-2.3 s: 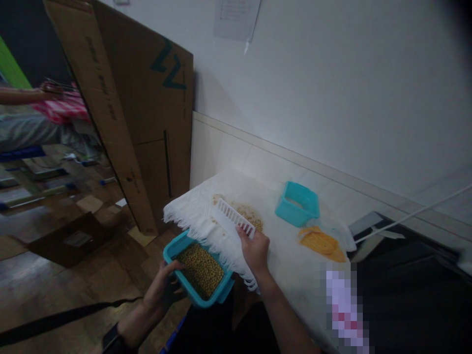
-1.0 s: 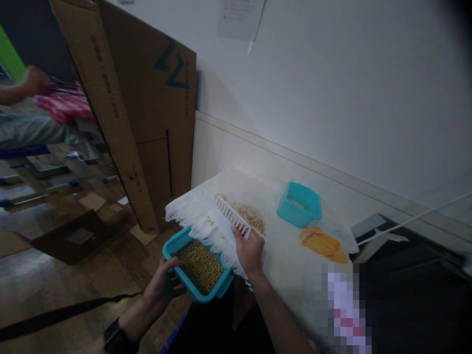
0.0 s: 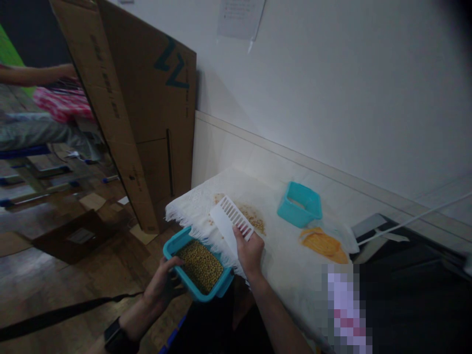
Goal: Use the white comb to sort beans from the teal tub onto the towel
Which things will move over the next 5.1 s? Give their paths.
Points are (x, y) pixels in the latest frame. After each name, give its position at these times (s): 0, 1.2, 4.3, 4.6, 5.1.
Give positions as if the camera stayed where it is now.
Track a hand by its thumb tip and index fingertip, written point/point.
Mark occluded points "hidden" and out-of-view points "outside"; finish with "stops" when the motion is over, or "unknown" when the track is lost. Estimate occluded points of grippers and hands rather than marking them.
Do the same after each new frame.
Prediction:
teal tub of beans: (199, 265) hidden (191, 264) stops
white plastic comb: (232, 220) (237, 222) (238, 190) (233, 188) (227, 192)
right hand: (235, 225)/(234, 230) (243, 222)/(242, 229) (241, 191)/(242, 192) (234, 188)/(234, 187) (232, 196)/(232, 195)

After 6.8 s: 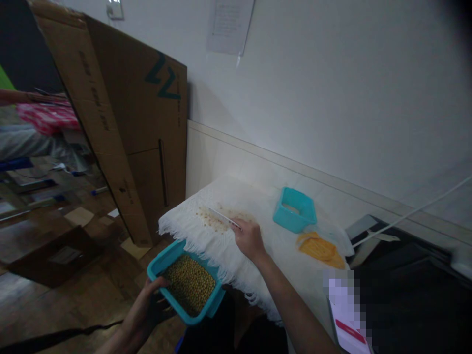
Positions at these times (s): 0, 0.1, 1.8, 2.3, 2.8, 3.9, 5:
teal tub of beans: (187, 281) (188, 282) hidden (197, 291) (196, 288) (195, 284) (192, 278)
white plastic comb: (225, 219) (225, 220) (246, 247) (246, 251) (240, 256) (231, 243) (218, 225)
right hand: (232, 225)/(224, 222) (233, 226)/(224, 223) (256, 255)/(246, 250) (255, 260)/(245, 255) (249, 263)/(238, 257) (241, 247)/(231, 245) (226, 233)/(218, 229)

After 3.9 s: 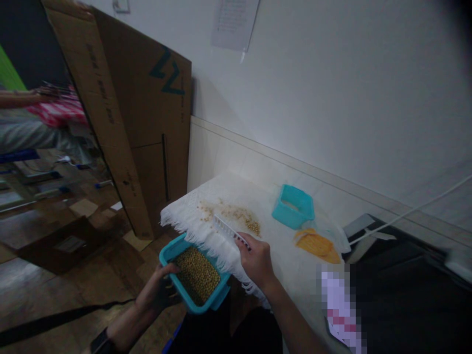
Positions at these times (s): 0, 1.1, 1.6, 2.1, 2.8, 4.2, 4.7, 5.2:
teal tub of beans: (195, 272) (191, 267) (188, 263) (186, 263) hidden (189, 268) stops
white plastic comb: (229, 234) (218, 218) (211, 218) (207, 234) (237, 230) (229, 215) (233, 222) (210, 206)
left hand: (180, 268)/(174, 267) (176, 264)/(168, 263) (174, 259)/(165, 259) (172, 259)/(164, 259) unknown
right hand: (239, 239)/(230, 237) (225, 225)/(218, 221) (218, 225)/(211, 221) (219, 237)/(211, 235) (244, 225)/(243, 226) (234, 217)/(231, 216) (239, 219)/(237, 219) (217, 204)/(215, 203)

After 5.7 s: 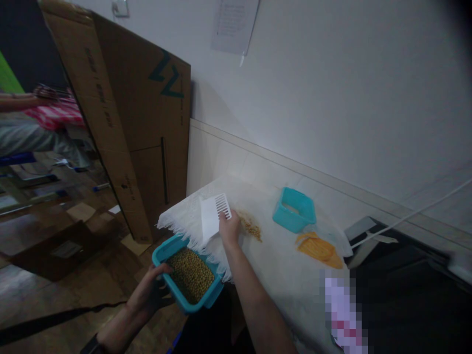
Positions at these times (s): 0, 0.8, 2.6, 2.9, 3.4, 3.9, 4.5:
teal tub of beans: (189, 273) (187, 281) (223, 311) (223, 312) (223, 311) (222, 309) (220, 306)
white plastic comb: (215, 215) (224, 213) (270, 239) (273, 245) (279, 259) (278, 268) (287, 284)
left hand: (173, 268)/(166, 267) (172, 275)/(163, 272) (210, 303)/(201, 284) (210, 303)/(203, 286) (210, 302)/(202, 289) (210, 301)/(202, 289) (210, 296)/(201, 281)
right hand: (221, 214)/(219, 212) (231, 212)/(229, 209) (279, 249)/(271, 243) (285, 254)/(277, 249) (295, 274)/(284, 266) (292, 286)/(281, 275) (298, 297)/(285, 285)

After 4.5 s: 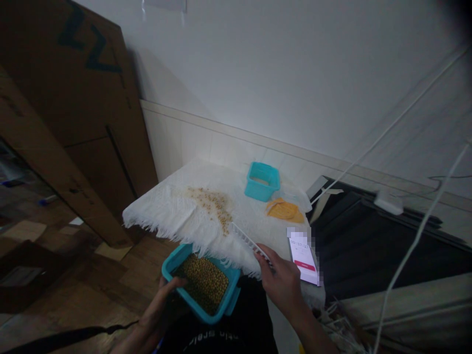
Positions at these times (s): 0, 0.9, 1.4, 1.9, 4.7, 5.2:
white plastic comb: (251, 246) (235, 253) (246, 233) (241, 228) stops
right hand: (260, 253)/(250, 247) (251, 252)/(240, 248) (257, 237)/(250, 235) (251, 231)/(244, 229) (253, 233)/(249, 232) (252, 233)/(247, 232)

